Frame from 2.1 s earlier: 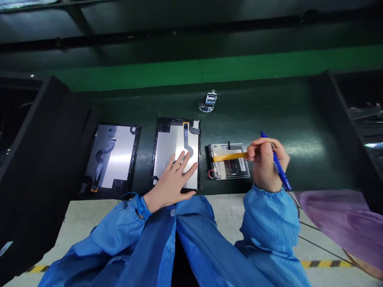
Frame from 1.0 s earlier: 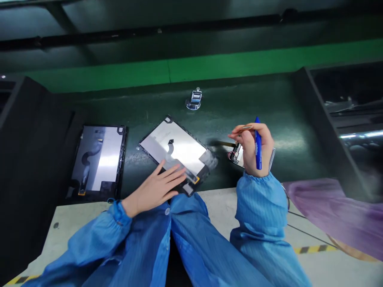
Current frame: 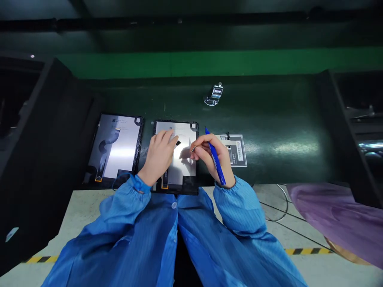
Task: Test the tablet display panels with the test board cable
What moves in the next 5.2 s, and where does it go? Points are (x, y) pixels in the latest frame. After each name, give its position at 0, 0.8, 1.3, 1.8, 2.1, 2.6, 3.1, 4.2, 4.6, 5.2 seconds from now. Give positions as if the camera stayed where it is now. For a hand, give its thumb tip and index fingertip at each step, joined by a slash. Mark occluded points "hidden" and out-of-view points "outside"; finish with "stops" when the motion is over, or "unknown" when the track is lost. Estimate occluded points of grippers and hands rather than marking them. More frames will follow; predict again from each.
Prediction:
orange flex cable: (199, 148) (202, 152) (199, 155) (206, 150) (207, 149) (198, 148) (198, 152) stops
blue marker pen: (215, 157) (220, 167) (209, 167) (211, 169) (212, 168) (221, 161) (219, 164) (222, 167) stops
left hand: (172, 146)/(179, 138) (180, 149)/(181, 137) (177, 152)/(185, 148) (191, 161)/(187, 166) (195, 162)/(190, 165) (187, 156)/(187, 160) (186, 154)/(187, 161) (188, 156)/(190, 162) stops
right hand: (194, 148)/(196, 146) (193, 164)/(202, 155) (186, 159)/(190, 158) (189, 160)/(196, 168) (189, 161)/(197, 168) (200, 154)/(199, 153) (196, 156)/(195, 160) (198, 158)/(203, 168) stops

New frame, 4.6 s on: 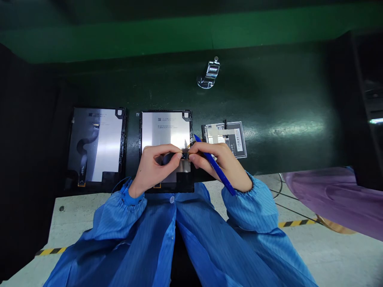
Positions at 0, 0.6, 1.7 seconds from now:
right hand: (189, 155)/(193, 164) (188, 156)/(193, 166) (187, 156)/(186, 159)

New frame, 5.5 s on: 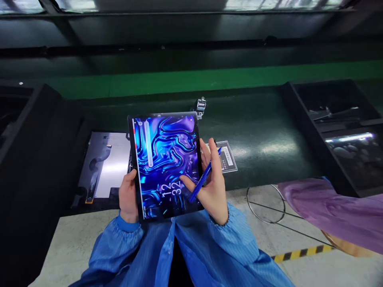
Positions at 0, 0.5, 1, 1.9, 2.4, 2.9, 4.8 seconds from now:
tablet display panel: (168, 166) (168, 167) (175, 176) (177, 175) (174, 172) (187, 180) (175, 174)
blue marker pen: (205, 175) (210, 184) (233, 136) (290, 227) (283, 240) (239, 142) (221, 127)
clear protective film: hidden hidden (176, 176) (177, 197) (180, 201) (161, 157) (174, 137)
right hand: (183, 175)/(213, 139) (196, 171)/(219, 139) (211, 116)/(212, 129) (226, 221)/(227, 221) (233, 215)/(235, 238) (197, 146)/(207, 94) (204, 116)/(198, 109)

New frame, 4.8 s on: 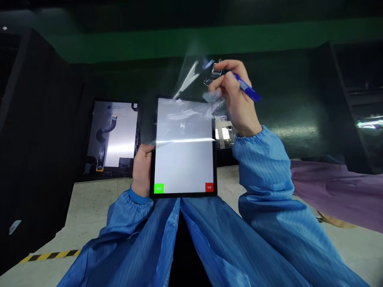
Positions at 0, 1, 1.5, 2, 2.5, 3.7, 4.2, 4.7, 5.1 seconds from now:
tablet display panel: (184, 147) (172, 145) (163, 147) (169, 162) (178, 185) (185, 148) (182, 149) stops
orange flex cable: hidden hidden (202, 135) (206, 132) (201, 131) (203, 142) (202, 141) (199, 141) (225, 125)
blue marker pen: (245, 87) (248, 125) (239, 128) (237, 156) (217, 153) (219, 141) (216, 142) (212, 144) (236, 81)
left hand: (153, 149)/(148, 146) (141, 150)/(137, 154) (133, 152)/(132, 155) unknown
right hand: (228, 71)/(218, 66) (234, 117)/(230, 117) (231, 120)/(226, 120) (218, 140)/(213, 130) (200, 147)/(194, 145) (200, 152)/(201, 131) (197, 144)/(208, 142) (195, 145)/(204, 145) (223, 84)/(230, 56)

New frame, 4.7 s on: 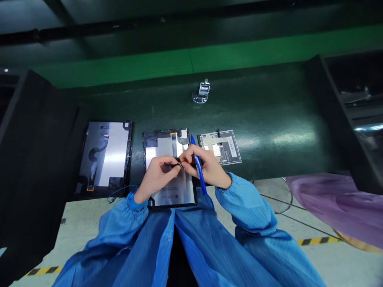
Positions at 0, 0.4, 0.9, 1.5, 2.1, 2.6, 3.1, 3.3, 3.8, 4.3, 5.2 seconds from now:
tablet display panel: (170, 168) (170, 169) (172, 170) (72, 165) outside outside stops
tablet display panel: (105, 158) (105, 158) (105, 158) (105, 158) (105, 158) (111, 157) (113, 161) (114, 160) (147, 143) (148, 142) (146, 138)
orange flex cable: (182, 163) (205, 150) (205, 150) (205, 150) (205, 150) (205, 150) (198, 152) (196, 152) (190, 155) (147, 152) (156, 152)
blue marker pen: (198, 164) (222, 101) (209, 100) (212, 92) (217, 111) (209, 140) (212, 154) (214, 155) (223, 159) (193, 168) (179, 167)
left hand: (182, 167)/(179, 171) (173, 200)/(181, 174) (162, 192)/(177, 179) (34, 191)/(22, 180) outside (93, 163)/(92, 154) (93, 181)/(87, 168) (94, 183)/(87, 169) (133, 153)/(132, 140) (138, 159)/(125, 144) (131, 152)/(129, 136)
right hand: (182, 165)/(190, 165) (209, 103)/(213, 78) (201, 99)/(199, 76) (203, 89)/(205, 63) (209, 103)/(202, 91) (189, 134)/(185, 133) (193, 145)/(190, 143) (196, 152)/(195, 145) (198, 165)/(201, 143) (175, 154)/(179, 154) (155, 155)/(164, 164)

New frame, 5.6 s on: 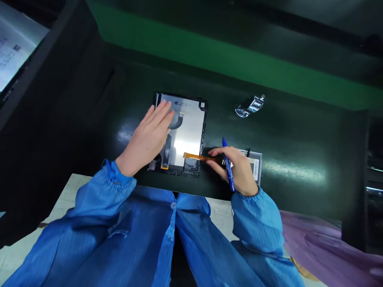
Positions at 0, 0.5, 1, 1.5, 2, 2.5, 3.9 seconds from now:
orange flex cable: (199, 157) (202, 145) (206, 148) (207, 150) (205, 151) (205, 151) (210, 156)
blue marker pen: (228, 164) (228, 155) (234, 158) (238, 161) (237, 162) (237, 162) (173, 167)
left hand: (168, 128)/(174, 111) (181, 131)/(185, 128) (197, 147)/(191, 173) (202, 150)/(199, 152) (204, 147)/(201, 153) (206, 147)/(200, 154) (133, 131)/(143, 132)
right hand: (208, 159)/(212, 155) (208, 149)/(219, 147) (213, 151)/(222, 147) (216, 156)/(226, 151) (215, 155)/(227, 152) (215, 155)/(228, 154) (164, 180)/(160, 154)

